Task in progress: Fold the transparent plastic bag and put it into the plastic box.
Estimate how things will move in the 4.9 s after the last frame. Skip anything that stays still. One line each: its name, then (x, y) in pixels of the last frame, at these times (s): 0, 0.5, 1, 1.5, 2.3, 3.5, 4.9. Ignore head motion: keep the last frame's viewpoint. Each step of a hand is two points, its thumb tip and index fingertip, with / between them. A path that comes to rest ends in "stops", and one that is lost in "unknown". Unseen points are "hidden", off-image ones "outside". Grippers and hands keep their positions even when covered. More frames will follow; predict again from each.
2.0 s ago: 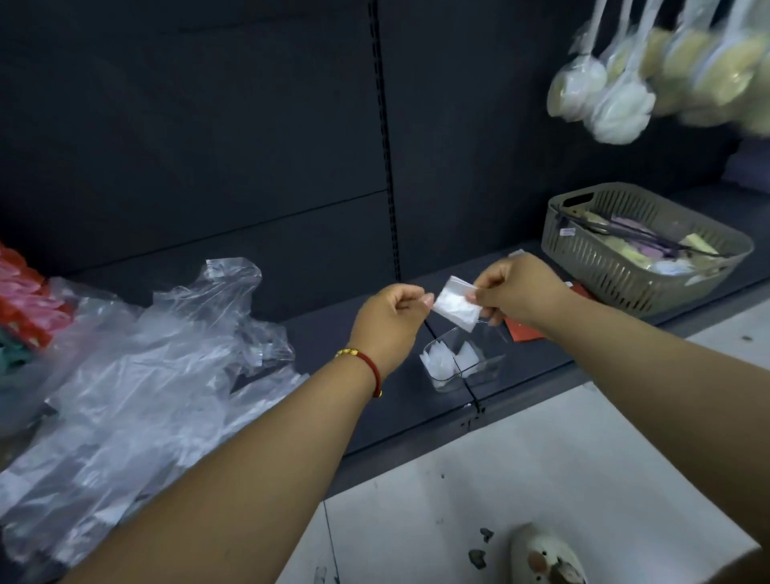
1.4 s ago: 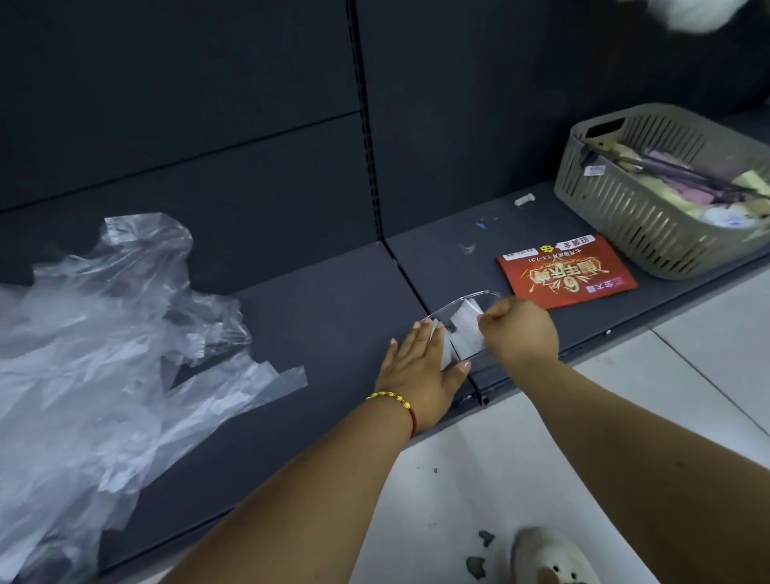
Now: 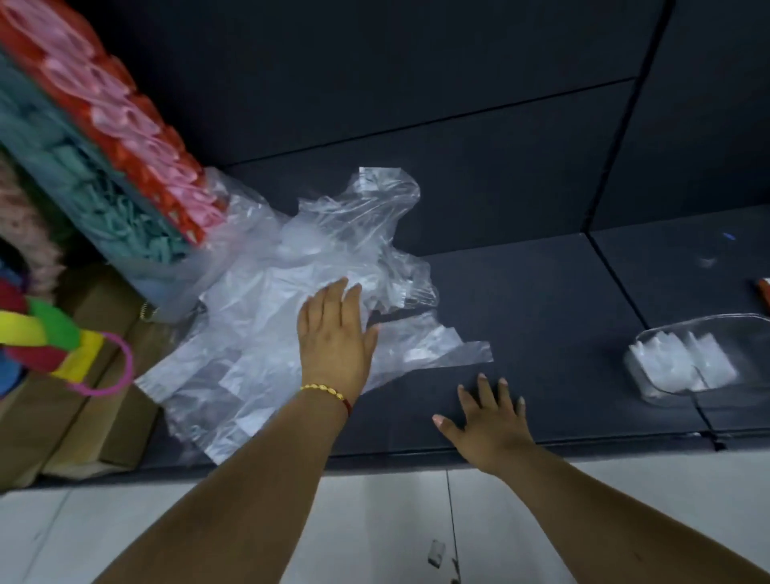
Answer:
transparent plastic bag: (301, 283) (308, 320) (349, 216) (445, 253) hidden outside (299, 490)
left hand: (374, 324)/(352, 293) (299, 257)/(289, 272) (294, 170)/(302, 208) (323, 222)/(321, 301) unknown
right hand: (438, 412)/(460, 379) (432, 427)/(457, 382) (451, 322)/(449, 339) (567, 205)/(557, 225) (504, 561)/(502, 582) (639, 302)/(589, 308) outside/(514, 560)

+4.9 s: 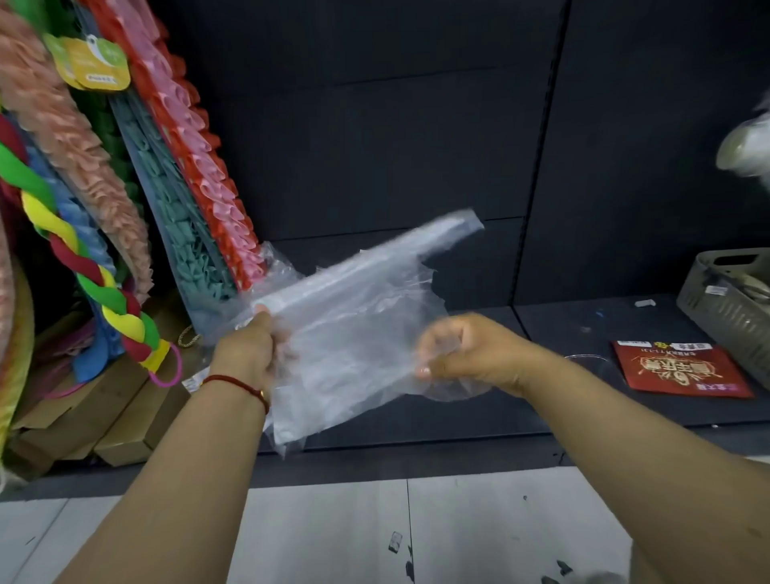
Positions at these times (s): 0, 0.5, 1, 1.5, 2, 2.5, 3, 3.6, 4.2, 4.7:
transparent plastic bag: (355, 337) (378, 349) (377, 345) (376, 333) (388, 322) (396, 343) (405, 336) (429, 317) (416, 321) (405, 317)
left hand: (267, 299)/(283, 319) (314, 321)/(319, 339) (298, 303)/(299, 322) (341, 276)/(350, 286) (305, 311)/(308, 304) (307, 311)/(316, 309) (334, 314)/(333, 301) (349, 275)/(340, 293) (317, 271)/(299, 257) (302, 275)/(302, 268)
right hand: (409, 378)/(416, 364) (444, 338)/(456, 334) (480, 282)/(472, 317) (426, 324)/(409, 399) (457, 283)/(460, 283) (465, 280)/(458, 279) (467, 295)/(464, 280) (509, 261)/(508, 277) (477, 297)/(495, 237) (472, 318)/(474, 294)

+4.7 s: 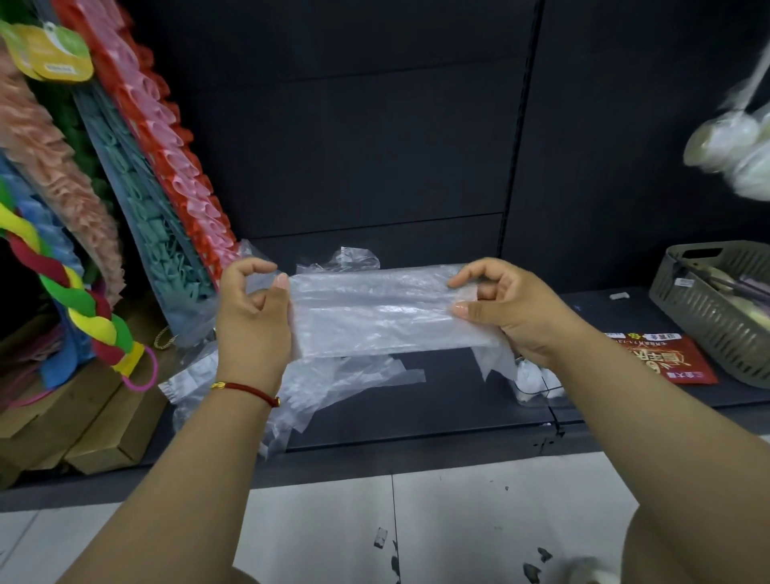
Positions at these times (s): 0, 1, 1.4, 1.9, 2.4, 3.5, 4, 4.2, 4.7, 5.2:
transparent plastic bag: (383, 313) (384, 319) (394, 371) (388, 349) (389, 356) (438, 379) (410, 370) (411, 371) (413, 362) (395, 321)
left hand: (277, 272)/(276, 265) (308, 292)/(307, 304) (349, 291)/(343, 302) (354, 283)/(357, 314) (355, 282)/(355, 310) (356, 287)/(414, 302) (386, 302)/(409, 305) (399, 324)/(409, 305) (407, 347)/(396, 305) (397, 333)/(396, 341)
right hand: (449, 313)/(451, 289) (449, 310)/(452, 316) (400, 383)/(401, 374) (394, 386)/(397, 376) (393, 349)/(395, 351) (425, 311)/(423, 324) (415, 320)/(421, 329) (415, 320)/(419, 328) (415, 322)/(430, 307) (429, 288)/(417, 331)

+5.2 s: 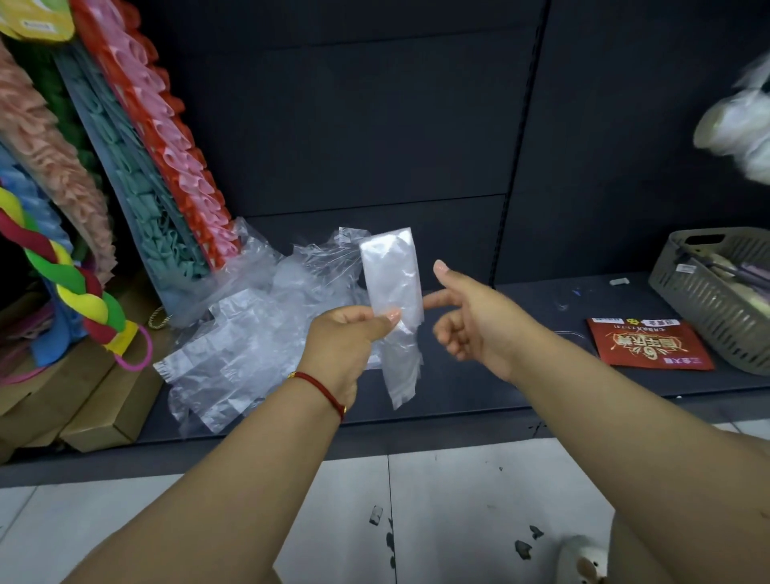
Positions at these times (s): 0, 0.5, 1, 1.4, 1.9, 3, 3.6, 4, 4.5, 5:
transparent plastic bag: (395, 301) (403, 297) (414, 306) (403, 316) (402, 282) (434, 318) (512, 291) (545, 289) (575, 334) (552, 350)
left hand: (397, 314)/(395, 322) (409, 326)/(398, 330) (414, 337)/(400, 333) (402, 312)/(391, 323) (393, 300)/(403, 301) (422, 286)/(428, 317) (497, 256)/(495, 287) (539, 253)/(552, 265) (538, 332)/(526, 308) (552, 362)/(537, 340)
right hand: (431, 267)/(416, 312) (405, 290)/(397, 320) (410, 324)/(410, 290) (402, 335)/(406, 274) (411, 299)/(411, 302) (432, 278)/(433, 309) (516, 255)/(512, 281) (553, 273)/(559, 278) (597, 333)/(596, 345) (565, 352)/(567, 359)

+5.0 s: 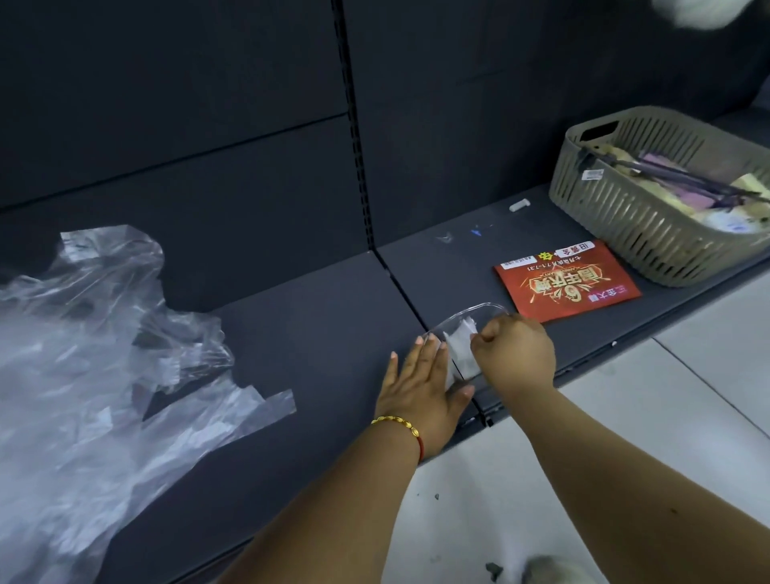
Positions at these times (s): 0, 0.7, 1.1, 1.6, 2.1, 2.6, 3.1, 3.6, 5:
transparent plastic bag: hidden hidden hidden (65, 436) (67, 494) (143, 521) outside hidden hidden
left hand: (472, 382)/(444, 333) (471, 387)/(440, 335) (298, 410)/(264, 373) (137, 442)/(71, 434) (57, 409)/(62, 439) (131, 433)/(122, 447) outside unknown
right hand: (484, 340)/(489, 354) (468, 327)/(481, 333) (337, 416)/(349, 409) (209, 526)/(238, 443) (226, 515)/(247, 446) (107, 410)/(117, 432) outside/(1, 444) unknown

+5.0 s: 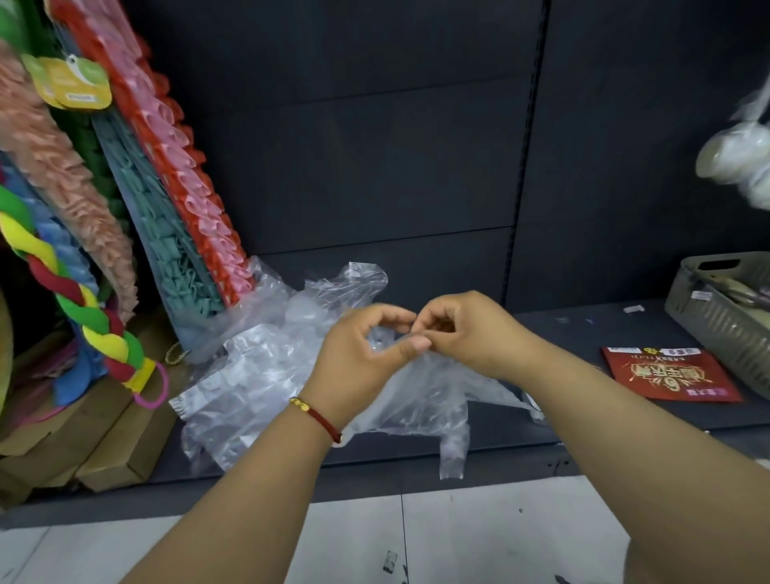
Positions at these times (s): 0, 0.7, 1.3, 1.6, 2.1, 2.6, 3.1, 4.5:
transparent plastic bag: (427, 397) (435, 397) (369, 367) (339, 357) (335, 351) (375, 340) (400, 346) (395, 329)
left hand: (424, 337)/(418, 323) (373, 305)/(354, 276) (301, 285)/(312, 297) (244, 291)/(255, 305) (234, 288)/(252, 302) (271, 278)/(289, 296) (326, 317)/(329, 302) (311, 289)/(301, 282)
right hand: (410, 336)/(415, 342) (434, 320)/(441, 329) (436, 346)/(440, 342) (464, 312)/(473, 324) (469, 307)/(471, 297) (415, 327)/(418, 330) (456, 287)/(480, 257) (458, 274)/(465, 279)

